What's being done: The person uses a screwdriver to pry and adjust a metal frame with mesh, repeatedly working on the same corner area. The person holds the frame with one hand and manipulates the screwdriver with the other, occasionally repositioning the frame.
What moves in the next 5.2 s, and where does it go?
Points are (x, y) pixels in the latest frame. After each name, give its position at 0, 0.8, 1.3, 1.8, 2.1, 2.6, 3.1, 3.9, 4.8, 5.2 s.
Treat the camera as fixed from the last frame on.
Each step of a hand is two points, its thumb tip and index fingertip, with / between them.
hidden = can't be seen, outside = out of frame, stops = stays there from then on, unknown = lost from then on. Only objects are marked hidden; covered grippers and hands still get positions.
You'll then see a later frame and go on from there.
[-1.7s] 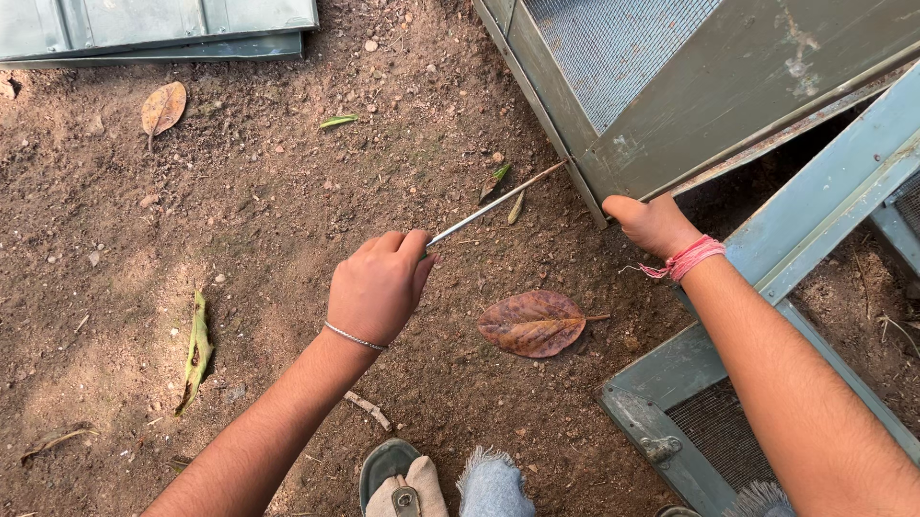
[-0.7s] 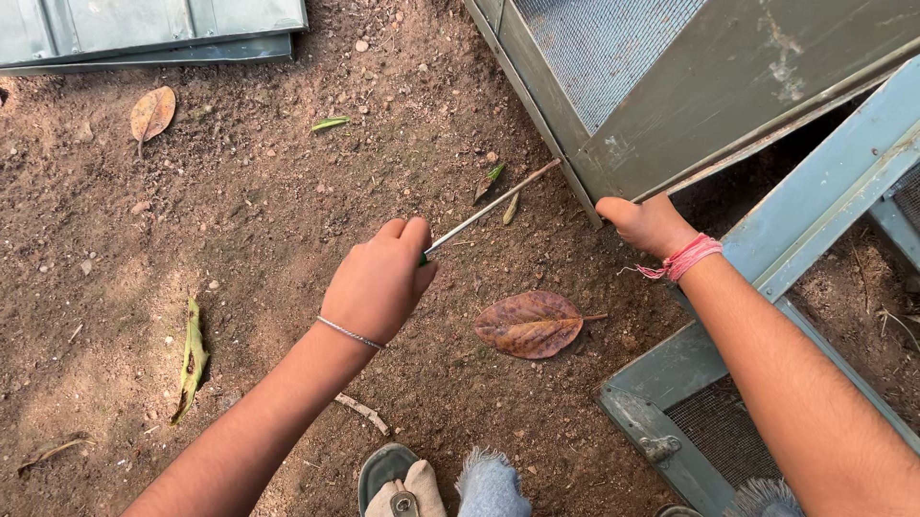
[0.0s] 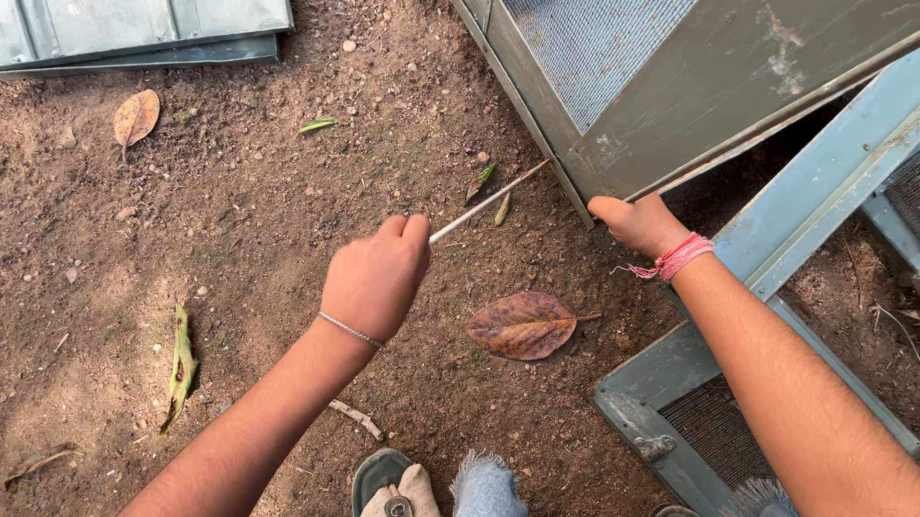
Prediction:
green-handled screwdriver: (440, 234) (440, 232) (437, 226) (453, 242) (462, 242) (451, 227) (458, 251) (450, 224) (473, 243) (447, 219)
left hand: (427, 251)/(411, 245) (434, 248)/(413, 246) (430, 237)/(419, 241) (445, 247)/(434, 248) (455, 253)/(445, 259) (447, 236)/(437, 237) (474, 253)/(454, 246) (445, 227)/(442, 230) (475, 242)/(464, 254) (452, 218)/(440, 231)

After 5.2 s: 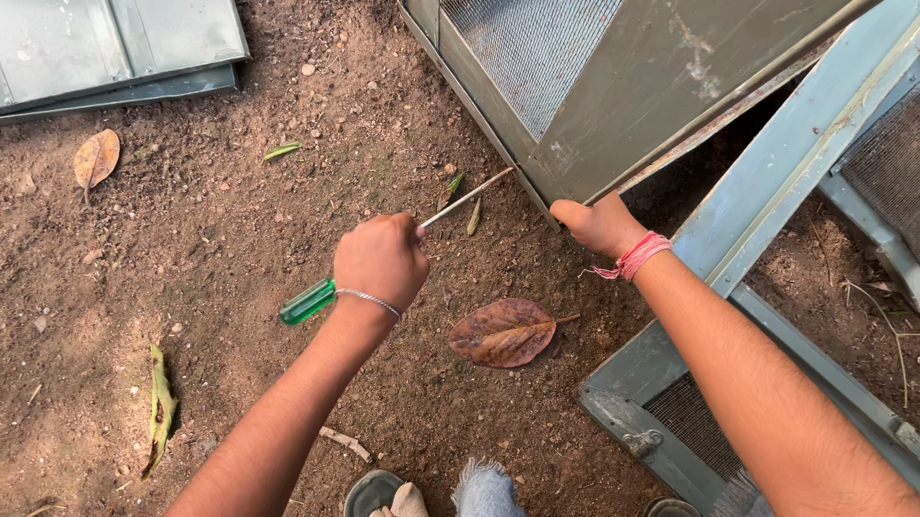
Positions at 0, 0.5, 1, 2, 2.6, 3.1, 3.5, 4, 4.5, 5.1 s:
green-handled screwdriver: (414, 233) (443, 249) (443, 248) (448, 249) (449, 247) (453, 235) (433, 241) (399, 272) (400, 256) (399, 262)
olive-green metal frame with mesh: (604, 75) (604, 74) (606, 71) (602, 74) (607, 67) (607, 64) (608, 66) (606, 63) (609, 49) (609, 51)
left hand: (419, 231)/(409, 245) (449, 242)/(434, 250) (449, 231)/(447, 249) (454, 228)/(457, 255) (455, 221)/(460, 244) (457, 213)/(461, 234) (448, 236)/(441, 241) (382, 301)/(376, 282) (392, 277)/(382, 267) (384, 284)/(378, 271)

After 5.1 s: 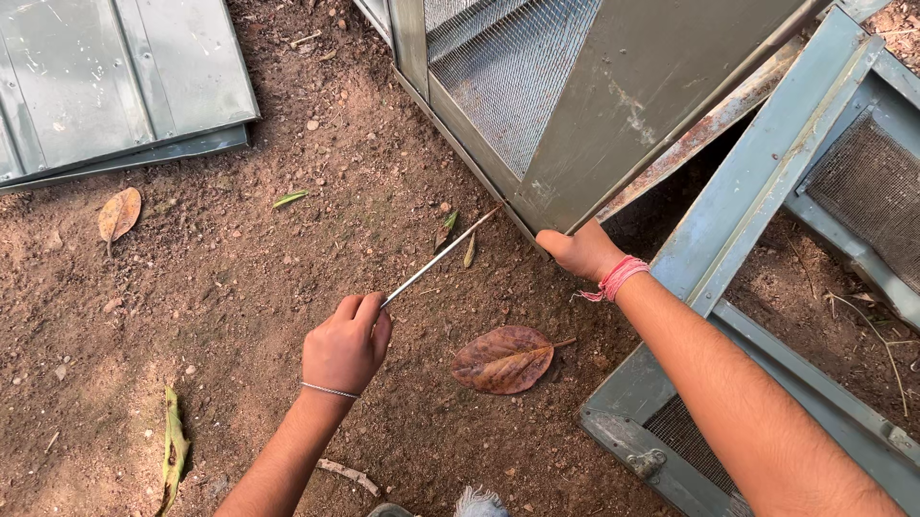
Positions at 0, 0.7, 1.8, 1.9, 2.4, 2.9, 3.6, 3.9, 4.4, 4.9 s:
green-handled screwdriver: (398, 290) (399, 291) (395, 291) (391, 286) (406, 292) (415, 293) (433, 297) (406, 274) (423, 291) (432, 299)
left hand: (385, 311)/(379, 299) (387, 312)/(382, 300) (401, 311)/(378, 298) (391, 302)/(370, 292) (405, 302)/(394, 314) (406, 297)/(409, 319) (424, 299)/(432, 309) (399, 278)/(393, 284) (413, 293)/(416, 304) (428, 290)/(438, 304)

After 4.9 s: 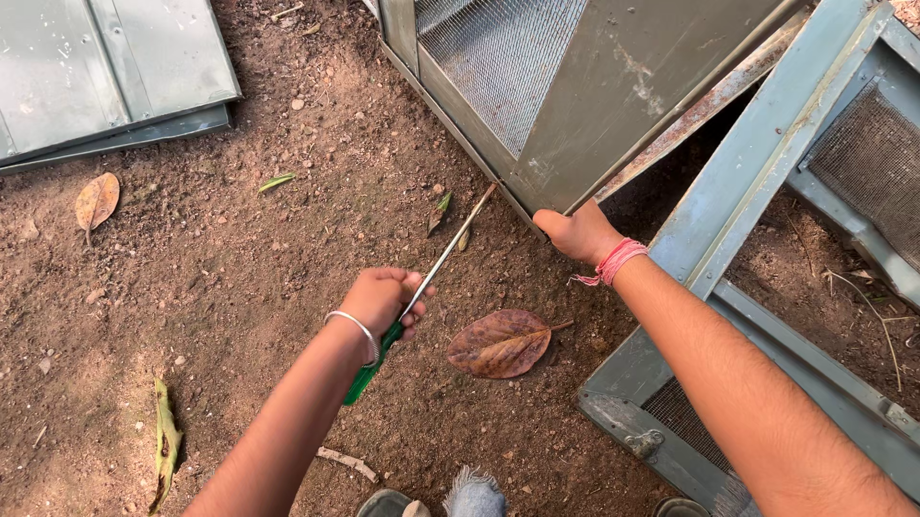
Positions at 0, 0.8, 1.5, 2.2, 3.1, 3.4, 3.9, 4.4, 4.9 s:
green-handled screwdriver: (424, 286) (429, 289) (358, 281) (365, 304) (390, 293) (392, 290) (369, 248) stops
left hand: (420, 276)/(430, 291) (431, 283)/(449, 274) (375, 324)/(349, 296) (378, 333)/(349, 322) (381, 318)/(373, 303) (381, 318)/(374, 301) (348, 268)/(339, 264) (360, 273)/(325, 263) (349, 256)/(333, 280)
right hand: (539, 215)/(541, 213) (538, 218)/(540, 213) (539, 214)/(541, 213) (533, 206)/(529, 194) stops

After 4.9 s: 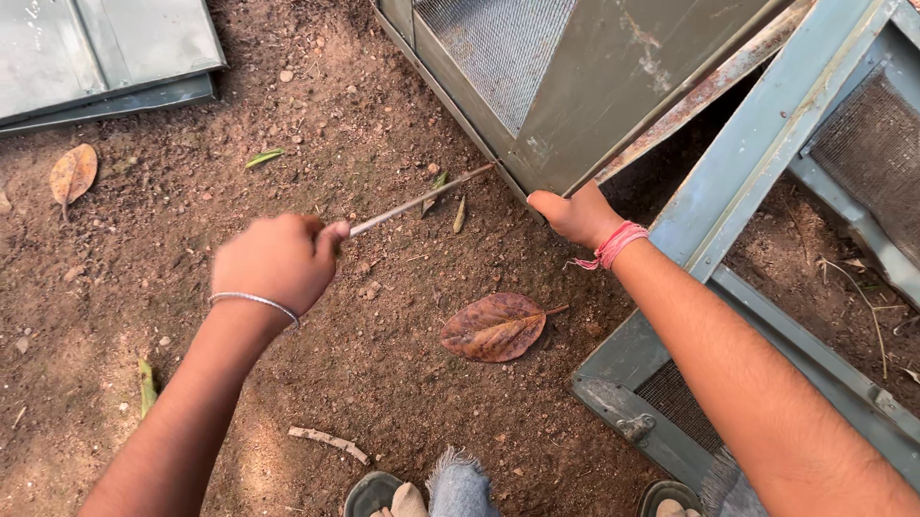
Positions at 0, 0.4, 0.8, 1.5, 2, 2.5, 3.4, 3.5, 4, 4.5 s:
green-handled screwdriver: (362, 227) (354, 225) (370, 253) (360, 232) (359, 230) (358, 235) (365, 246) (367, 250) (360, 245) (357, 235)
left hand: (342, 234)/(325, 260) (331, 246)/(310, 241) (355, 254)/(351, 278) (345, 253)/(319, 257) (337, 250)/(313, 254) (329, 262)/(301, 253) (340, 267)/(318, 276) (357, 282)/(319, 271) (333, 267)/(308, 264) (313, 249)/(294, 270)

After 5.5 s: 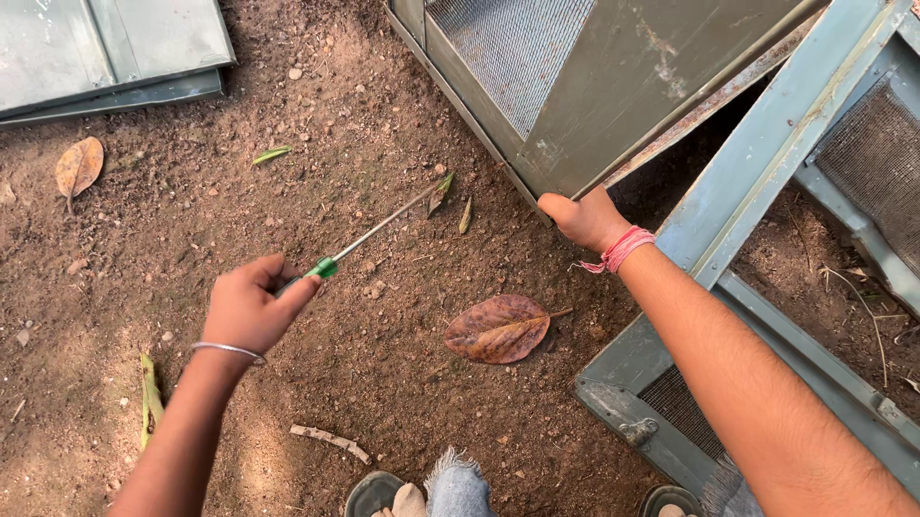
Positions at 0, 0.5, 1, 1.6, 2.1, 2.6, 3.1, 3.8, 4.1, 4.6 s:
olive-green metal frame with mesh: (581, 73) (573, 63) (563, 58) (547, 53) outside (429, 33) (414, 7) outside outside outside
left hand: (317, 279)/(298, 290) (465, 208)/(452, 184) (498, 170)/(488, 168) (574, 195)/(497, 73) (615, 158)/(523, 25) (597, 173)/(579, 196) (600, 166)/(578, 193) (608, 167)/(508, 50) (596, 162)/(579, 83) (578, 86)/(594, 63)
right hand: (546, 200)/(545, 196) (541, 202)/(539, 191) (542, 203)/(539, 188) (536, 208)/(529, 180) (562, 219)/(534, 192) (526, 165)/(519, 156) (525, 165)/(525, 161) (659, 165)/(690, 164) (607, 111)/(605, 109) (641, 68)/(643, 61)

